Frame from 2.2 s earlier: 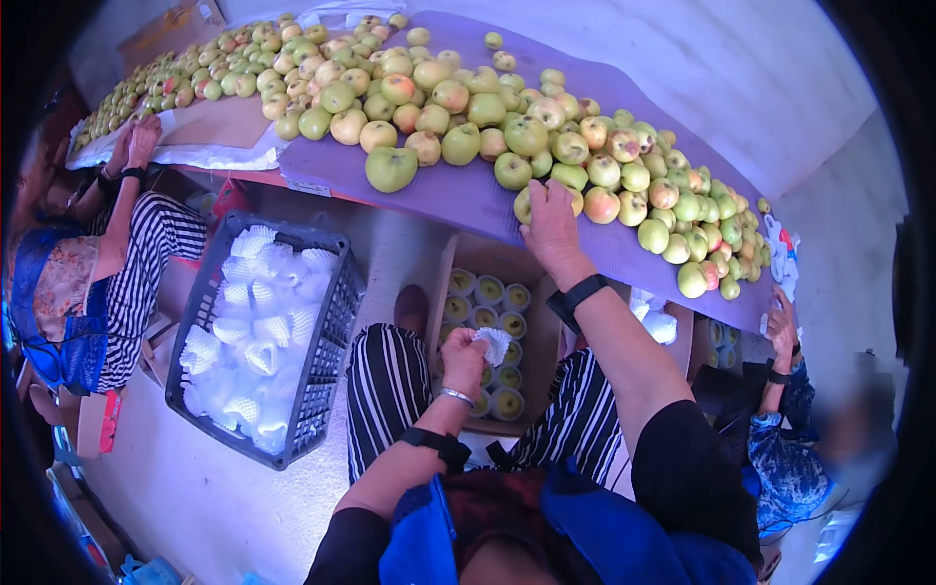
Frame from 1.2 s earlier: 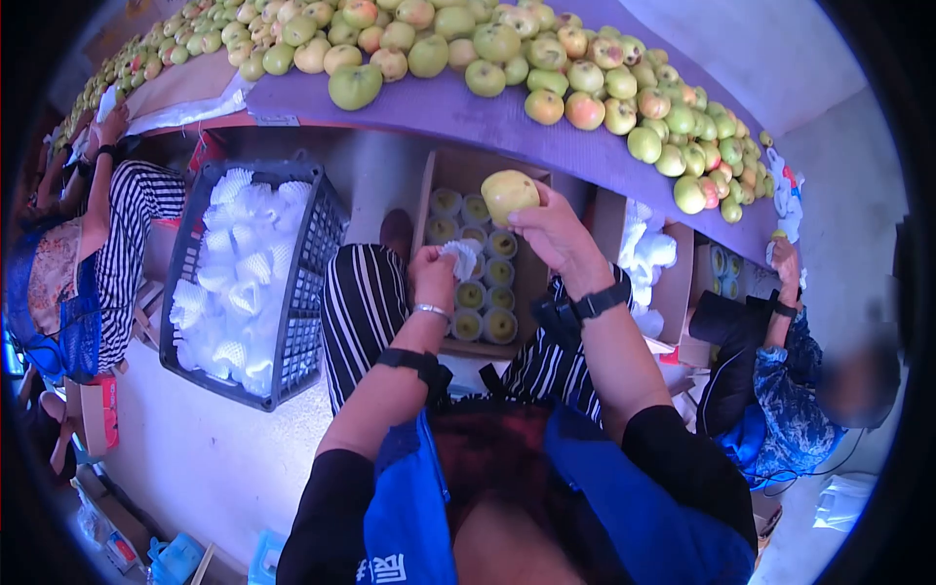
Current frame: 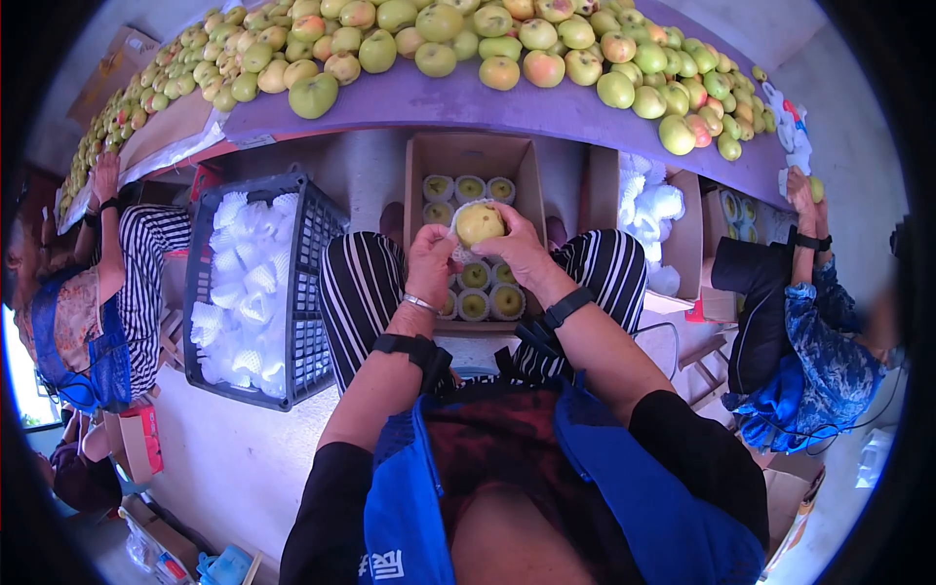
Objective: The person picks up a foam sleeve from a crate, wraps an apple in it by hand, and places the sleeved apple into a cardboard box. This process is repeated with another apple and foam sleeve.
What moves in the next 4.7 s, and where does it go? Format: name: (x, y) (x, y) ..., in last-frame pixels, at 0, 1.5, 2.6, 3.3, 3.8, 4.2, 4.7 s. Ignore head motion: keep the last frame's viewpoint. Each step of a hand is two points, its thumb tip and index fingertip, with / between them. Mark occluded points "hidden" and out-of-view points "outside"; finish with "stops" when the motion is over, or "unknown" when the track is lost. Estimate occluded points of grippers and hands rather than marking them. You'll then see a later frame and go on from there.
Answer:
yellow-green apple: (480, 225) (467, 241) (453, 234) (467, 237) (470, 243) (459, 232) (456, 233)
white foam net sleeve: (461, 241) (447, 237) (463, 230) (471, 235) (472, 239) (457, 221) (451, 248)
left hand: (447, 234)/(446, 233) (464, 242)/(450, 221) (457, 236)/(450, 214) (455, 232)/(448, 213) (472, 244)/(459, 222) (437, 229)/(456, 213) (420, 230)/(448, 210)
right hand: (476, 248)/(477, 211) (492, 234)/(487, 222) (510, 210)/(508, 206) (493, 222)/(490, 221) (490, 217)/(489, 205) (460, 248)/(457, 242) (483, 241)/(492, 227)

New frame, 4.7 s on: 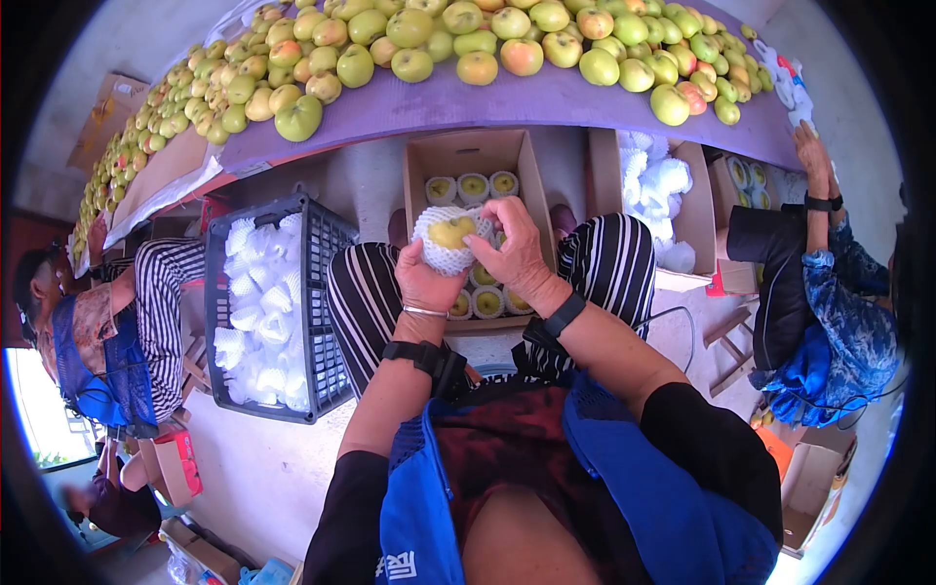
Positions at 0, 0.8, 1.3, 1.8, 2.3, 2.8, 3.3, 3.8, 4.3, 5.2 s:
yellow-green apple: (449, 235) (458, 243) (456, 251) (480, 206) (464, 229) (443, 263) (445, 271) stops
white foam net sleeve: (446, 252) (458, 264) (456, 273) (468, 215) (457, 230) (438, 269) (439, 277) (440, 276) (450, 280) (450, 280)
left hand: (413, 237)/(440, 213) (425, 232)/(457, 215) (424, 234)/(456, 222) (391, 232)/(429, 234) (355, 238)/(386, 233) (353, 244)/(383, 237) (355, 244)/(385, 236) (353, 245)/(383, 237) (361, 238)/(388, 230) (246, 389)/(248, 388)
right hand: (477, 240)/(483, 226) (482, 211)/(481, 218) (490, 227)/(491, 210) (471, 228)/(467, 190) (453, 246)/(465, 218) (440, 277)/(446, 246) (439, 285)/(451, 259) (438, 277)/(455, 250) (447, 282)/(456, 259) (461, 237)/(463, 234)

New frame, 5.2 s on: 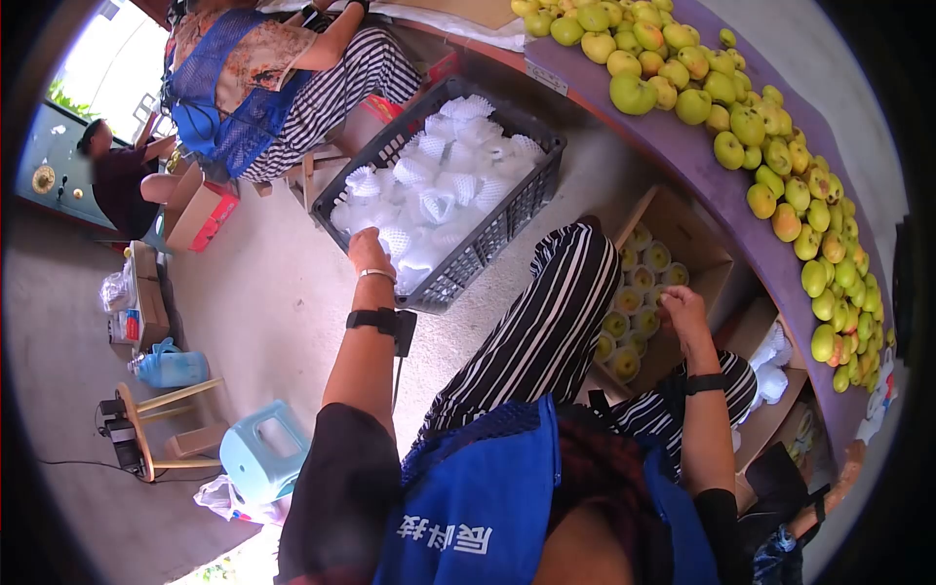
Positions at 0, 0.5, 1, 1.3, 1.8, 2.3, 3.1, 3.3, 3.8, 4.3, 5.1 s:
white foam net sleeve: hidden (363, 231) (603, 210) (669, 301) (661, 311) (663, 311) (668, 318) (675, 319) (658, 293) (667, 301) (648, 288)
left hand: (375, 227)/(372, 227) (368, 222)/(369, 222) (574, 214)/(586, 187) (652, 297)/(656, 280) (661, 287)/(663, 289) (660, 306)/(667, 294) (651, 298)/(665, 283) (652, 309)/(657, 305) (640, 271)/(657, 264) (652, 310)/(658, 285) (643, 281)/(647, 277)
right hand: (664, 296)/(662, 294) (664, 293)/(665, 289) (687, 293)/(675, 284) (697, 294)/(691, 283) (675, 305)/(672, 295) (683, 292)/(675, 290) (685, 295)/(677, 293) (696, 290)/(690, 287) (679, 295)/(667, 296) (685, 295)/(679, 290) (636, 319)/(654, 290)

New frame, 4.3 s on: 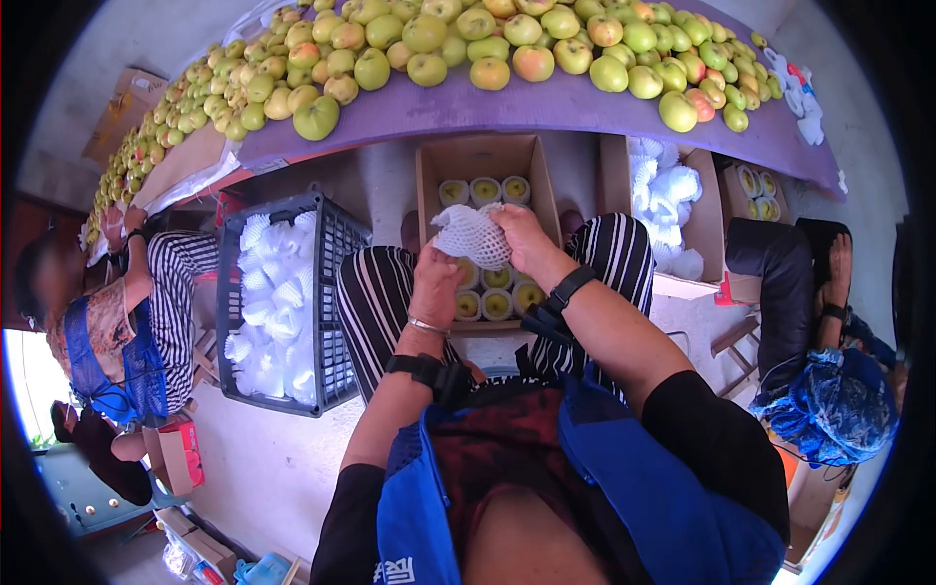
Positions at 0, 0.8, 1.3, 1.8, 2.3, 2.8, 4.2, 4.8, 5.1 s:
white foam net sleeve: (471, 235) (447, 242) (450, 251) (450, 265) hidden hidden (453, 247) (465, 247) (472, 244)
left hand: (454, 260)/(451, 232) (434, 243)/(441, 234) (430, 236)/(438, 228) (431, 231)/(434, 232) (444, 225)/(455, 230) (476, 253)/(481, 263) (450, 252)/(440, 247) (457, 250)/(458, 250) (459, 248)/(459, 246)
right hand: (487, 213)/(480, 213) (455, 276)/(457, 236) (454, 289)/(454, 288) (463, 296)/(461, 294) (455, 285)/(462, 277) (448, 284)/(460, 281) (474, 247)/(479, 235) (469, 248)/(471, 242) (477, 239)/(474, 238)

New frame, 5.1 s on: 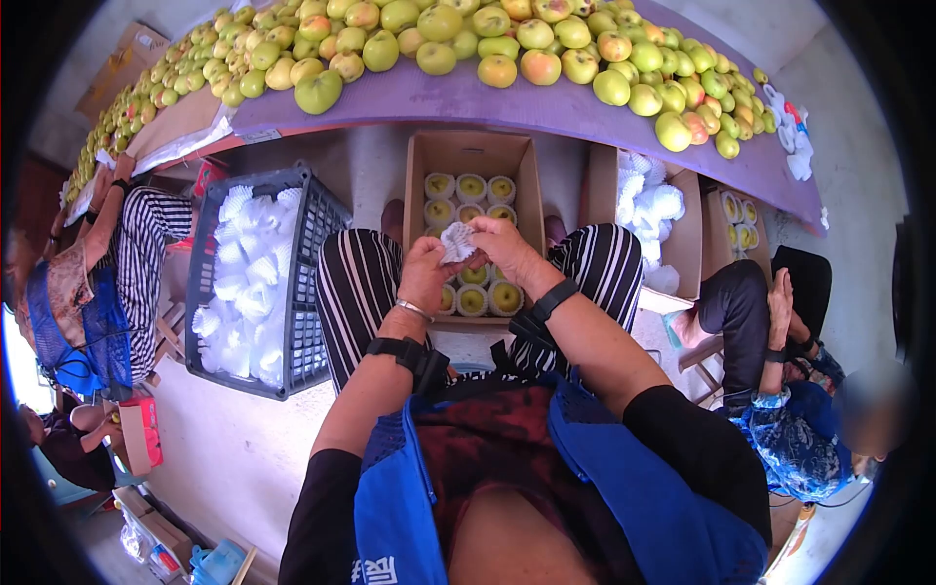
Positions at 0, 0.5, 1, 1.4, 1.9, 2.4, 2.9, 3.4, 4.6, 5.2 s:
green apple: (611, 86) (611, 86) (611, 86) (602, 92) (587, 97) (565, 99) (464, 232) (468, 239) (471, 248) (459, 246)
right hand: (464, 239)/(460, 237) (465, 240)/(465, 240) (591, 109)/(606, 93) (598, 94)/(625, 73) (585, 89)/(602, 81) (556, 97)/(573, 95) (475, 226)/(458, 215) (467, 245)/(462, 230) (474, 274)/(471, 228) (470, 262)/(472, 216)

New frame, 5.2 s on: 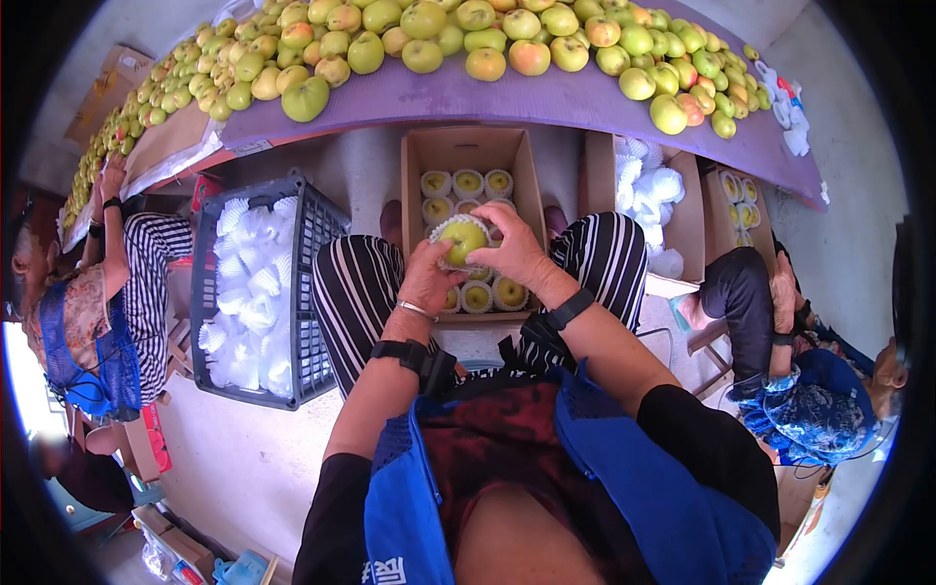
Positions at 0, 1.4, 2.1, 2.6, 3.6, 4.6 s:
white foam net sleeve: (445, 235) (453, 233) (469, 237) (469, 236) (440, 236) (472, 265)
green apple: (462, 243) (447, 243) (465, 242) (464, 243) (442, 226) (473, 247)
left hand: (448, 242)/(453, 234) (456, 246)/(440, 226) (446, 239)/(453, 227) (440, 235)/(450, 221) (416, 230)/(445, 215) (445, 241)/(465, 222)
right hand: (475, 257)/(473, 211) (478, 244)/(468, 233) (493, 218)/(493, 211) (481, 223)/(482, 214) (459, 271)/(459, 266) (492, 211)/(482, 219)

